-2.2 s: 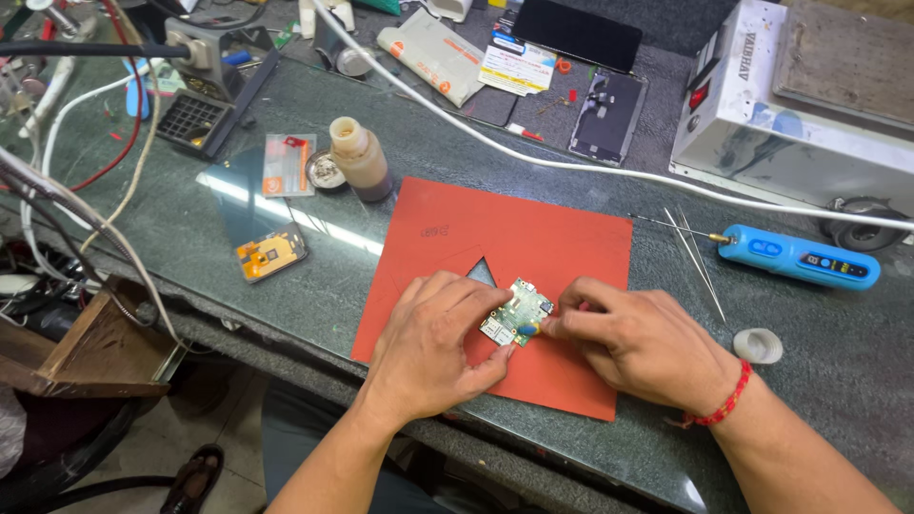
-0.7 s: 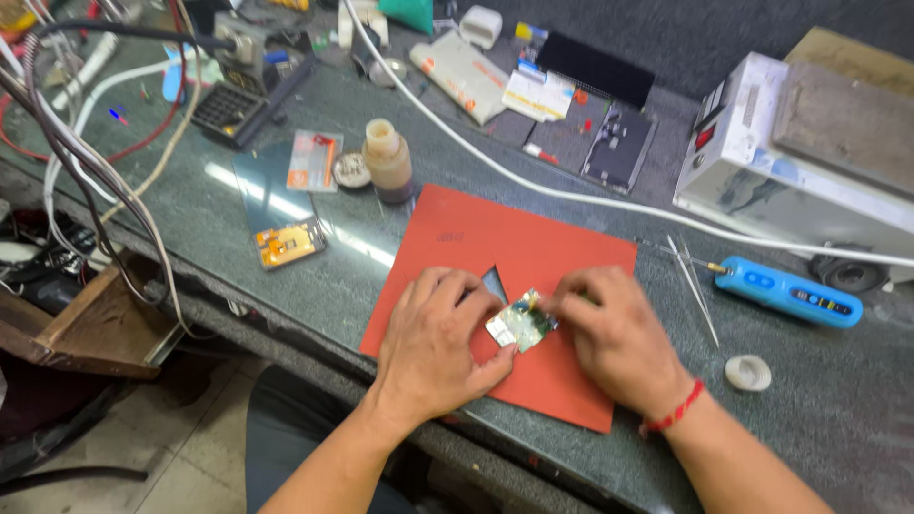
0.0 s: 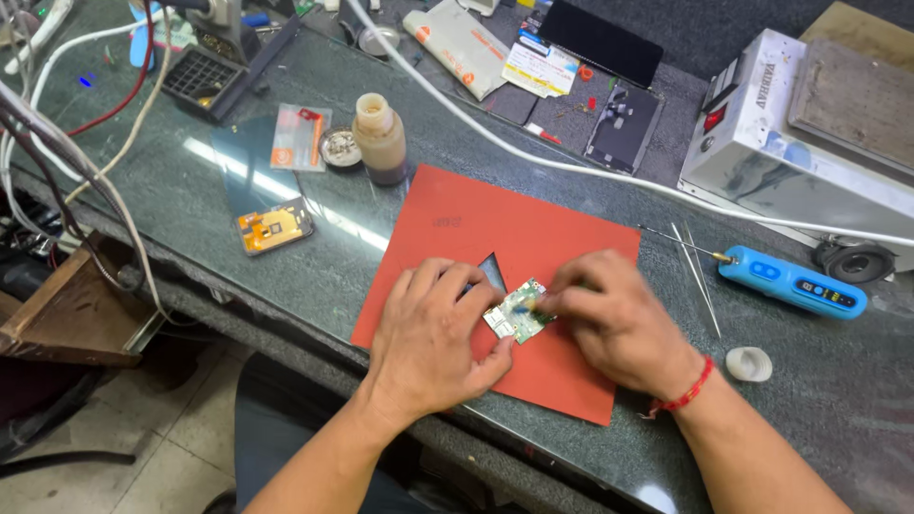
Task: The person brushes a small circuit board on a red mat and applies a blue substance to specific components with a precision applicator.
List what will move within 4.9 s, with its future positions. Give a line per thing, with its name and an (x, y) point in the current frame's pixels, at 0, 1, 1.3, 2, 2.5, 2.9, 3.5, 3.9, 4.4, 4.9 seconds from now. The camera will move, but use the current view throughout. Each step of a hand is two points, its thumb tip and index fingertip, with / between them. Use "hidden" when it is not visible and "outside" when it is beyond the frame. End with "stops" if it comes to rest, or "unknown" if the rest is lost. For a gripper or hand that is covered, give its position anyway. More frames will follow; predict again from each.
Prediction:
small green circuit board: (518, 313) (520, 305) (519, 304) (522, 313) (520, 327) (514, 338) (515, 337) (508, 335) (508, 336) (506, 328)
blue and yellow toothbrush: (534, 303) (541, 310) (533, 318) (590, 269) (590, 268) (559, 289) (533, 332) (521, 346) (526, 336) (530, 321)
left hand: (504, 345)/(494, 302) (500, 339)/(503, 301) (501, 336)/(502, 299) (516, 349)/(497, 301) (496, 334)/(486, 338) (506, 363)/(498, 311) (507, 364)/(499, 311) (505, 363)/(498, 307) stops
right hand: (577, 318)/(544, 309) (577, 327)/(551, 310) (563, 331)/(550, 321) (588, 284)/(592, 265) (590, 284)/(595, 263) (575, 307)/(569, 290) (562, 338)/(550, 330) (544, 354)/(538, 342) (551, 344)/(543, 330) (554, 326)/(548, 317)

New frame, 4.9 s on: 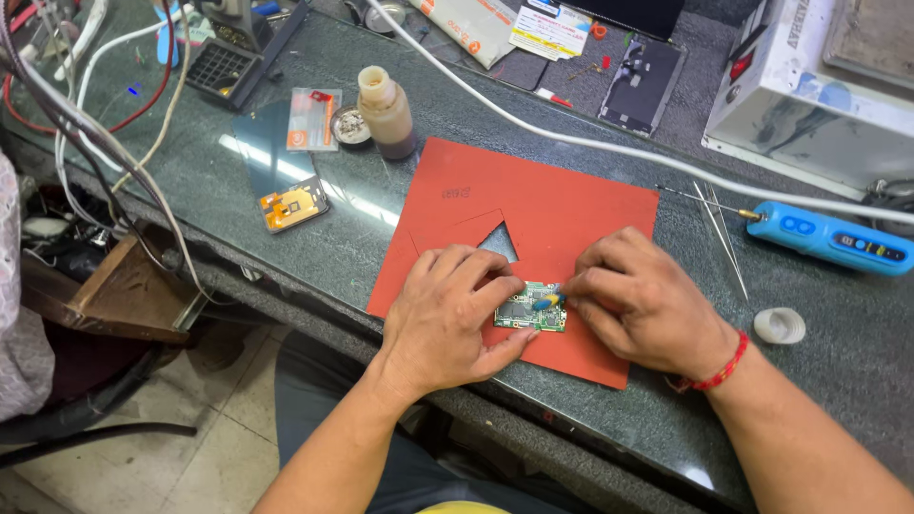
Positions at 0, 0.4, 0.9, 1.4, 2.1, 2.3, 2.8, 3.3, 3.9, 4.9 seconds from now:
blue and yellow toothbrush: (556, 300) (584, 282) (570, 292) (575, 302) (596, 282) (585, 300) (588, 291) (572, 303) (574, 306) (565, 325)
right hand: (580, 305)/(573, 296) (605, 288)/(595, 276) (596, 302)/(581, 283) (599, 310)/(589, 294) (617, 280)/(609, 270) (601, 302)/(592, 286) (606, 297)/(600, 280) (591, 311)/(584, 290) (591, 314)/(584, 296) (591, 329)/(581, 316)

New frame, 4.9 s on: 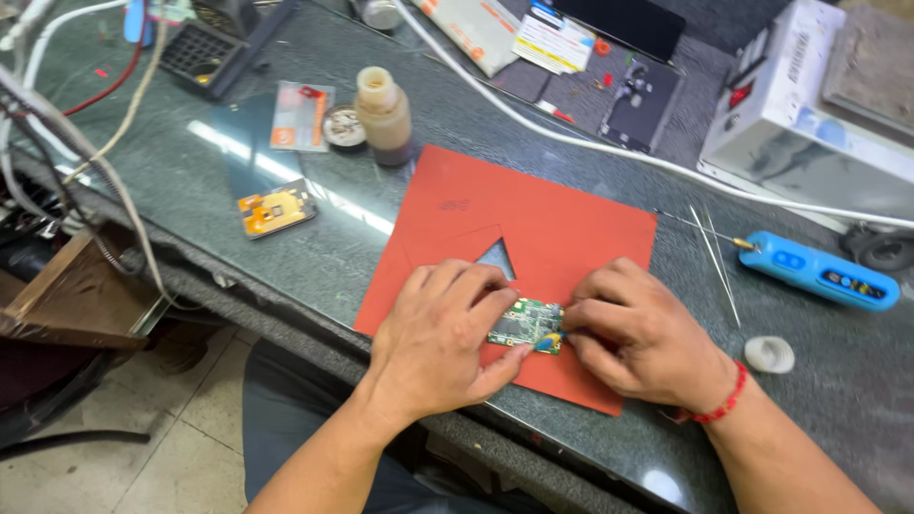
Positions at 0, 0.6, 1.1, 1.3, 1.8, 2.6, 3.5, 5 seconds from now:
blue and yellow toothbrush: (556, 338) (570, 307) (568, 307) (556, 319) (562, 320) (557, 337) (547, 342) (556, 325)
left hand: (524, 351)/(514, 296) (523, 353)/(513, 298) (521, 358)/(514, 303) (520, 357)/(513, 304) (517, 359)/(512, 306) (525, 353)/(520, 300) outside (527, 374)/(512, 297)
right hand: (581, 343)/(572, 330) (590, 313)/(583, 300) (588, 312)/(580, 299) (580, 326)/(575, 312) (587, 326)/(580, 315) (582, 333)/(577, 321) (570, 341)/(565, 327) (571, 336)/(564, 322)

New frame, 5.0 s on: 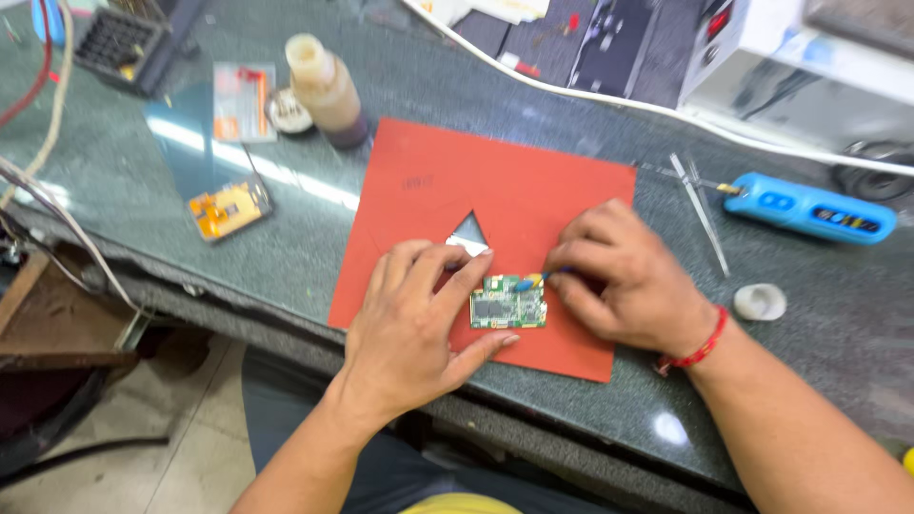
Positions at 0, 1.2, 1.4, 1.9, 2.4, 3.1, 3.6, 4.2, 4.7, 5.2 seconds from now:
small green circuit board: (508, 303) (492, 290) (499, 293) (510, 293) (506, 296) (505, 299) (506, 299) (504, 293) stops
blue and yellow toothbrush: (540, 278) (495, 305) (498, 277) (514, 265) (544, 254) (546, 267) (544, 289) (522, 301) (515, 296) (511, 310)
left hand: (511, 335)/(488, 255) (508, 322)/(494, 246) (509, 322)/(490, 245) (507, 321)/(491, 253) (495, 324)/(480, 270) (494, 327)/(482, 271) (493, 326)/(480, 267) (459, 490)/(457, 490) (484, 360)/(466, 316) (501, 326)/(490, 261)
right hand: (556, 288)/(548, 275) (529, 290)/(517, 275) (531, 278)/(518, 263) (536, 278)/(529, 262) (563, 276)/(546, 263) (565, 284)/(551, 271) (567, 292)/(553, 282) (548, 295)/(537, 282) (552, 293)/(542, 274) (540, 308)/(527, 289)

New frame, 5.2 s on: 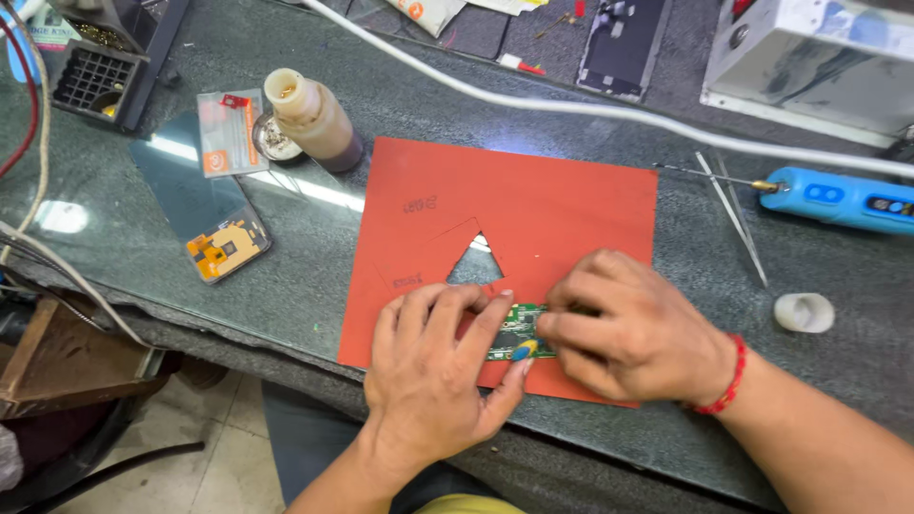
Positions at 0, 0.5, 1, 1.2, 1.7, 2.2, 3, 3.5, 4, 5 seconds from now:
small green circuit board: (520, 331) (525, 334) (512, 335) (513, 344) (505, 340) (501, 339) (502, 339) (493, 336) (491, 334) (517, 331)
blue and yellow toothbrush: (531, 346) (534, 344) (543, 309) (543, 304) (534, 311) (514, 333) (526, 337) (506, 342) (492, 344) (551, 295)
left hand: (522, 364)/(507, 296) (526, 361)/(509, 301) (499, 371)/(472, 332) (497, 380)/(478, 342) (491, 376)/(470, 342) (490, 372)/(474, 345) (486, 374)/(477, 344) (489, 371)/(472, 345) (491, 371)/(470, 364) (491, 368)/(484, 336)
right hand: (563, 341)/(548, 324) (566, 338)/(552, 319) (567, 311)/(555, 301) (561, 319)/(546, 305) (559, 330)/(542, 319) (544, 342)/(525, 326) (558, 330)/(541, 316) (543, 340)/(520, 324) (529, 330)/(511, 315) (575, 311)/(560, 294)

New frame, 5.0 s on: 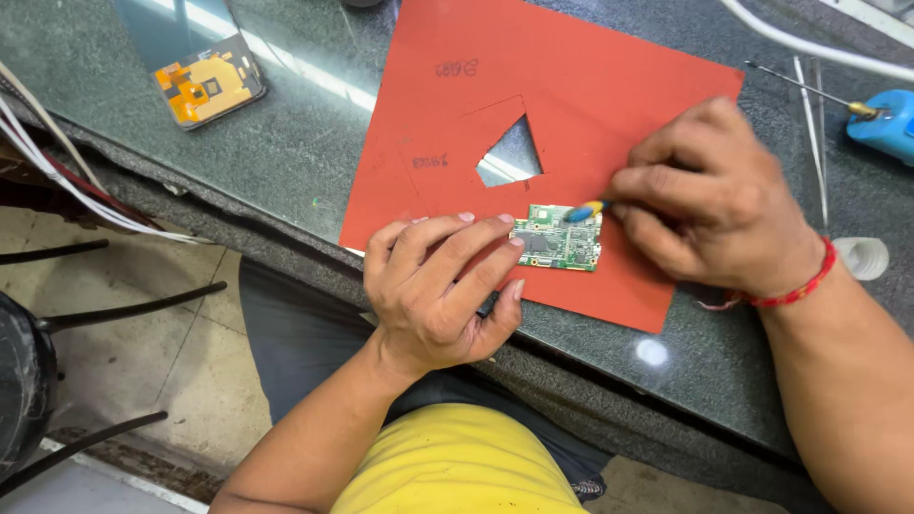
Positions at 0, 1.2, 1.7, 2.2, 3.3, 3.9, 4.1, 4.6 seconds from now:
small green circuit board: (557, 238) (553, 235) (551, 235) (553, 236) (557, 219) (558, 238) stops
blue and yellow toothbrush: (596, 207) (615, 194) (590, 199) (586, 205) (559, 240) (589, 218) (609, 210) (577, 237)
left hand: (517, 277)/(515, 241) (512, 274)/(510, 241) (512, 275)/(507, 243) (514, 276)/(508, 243) (531, 257)/(524, 223) (517, 275)/(510, 246) stops
right hand: (619, 229)/(609, 207) (630, 231)/(614, 212) (610, 236)/(595, 214) (607, 239)/(596, 220) (600, 232)/(586, 211) (605, 237)/(595, 218) (617, 242)/(602, 220) (601, 254)/(589, 228)

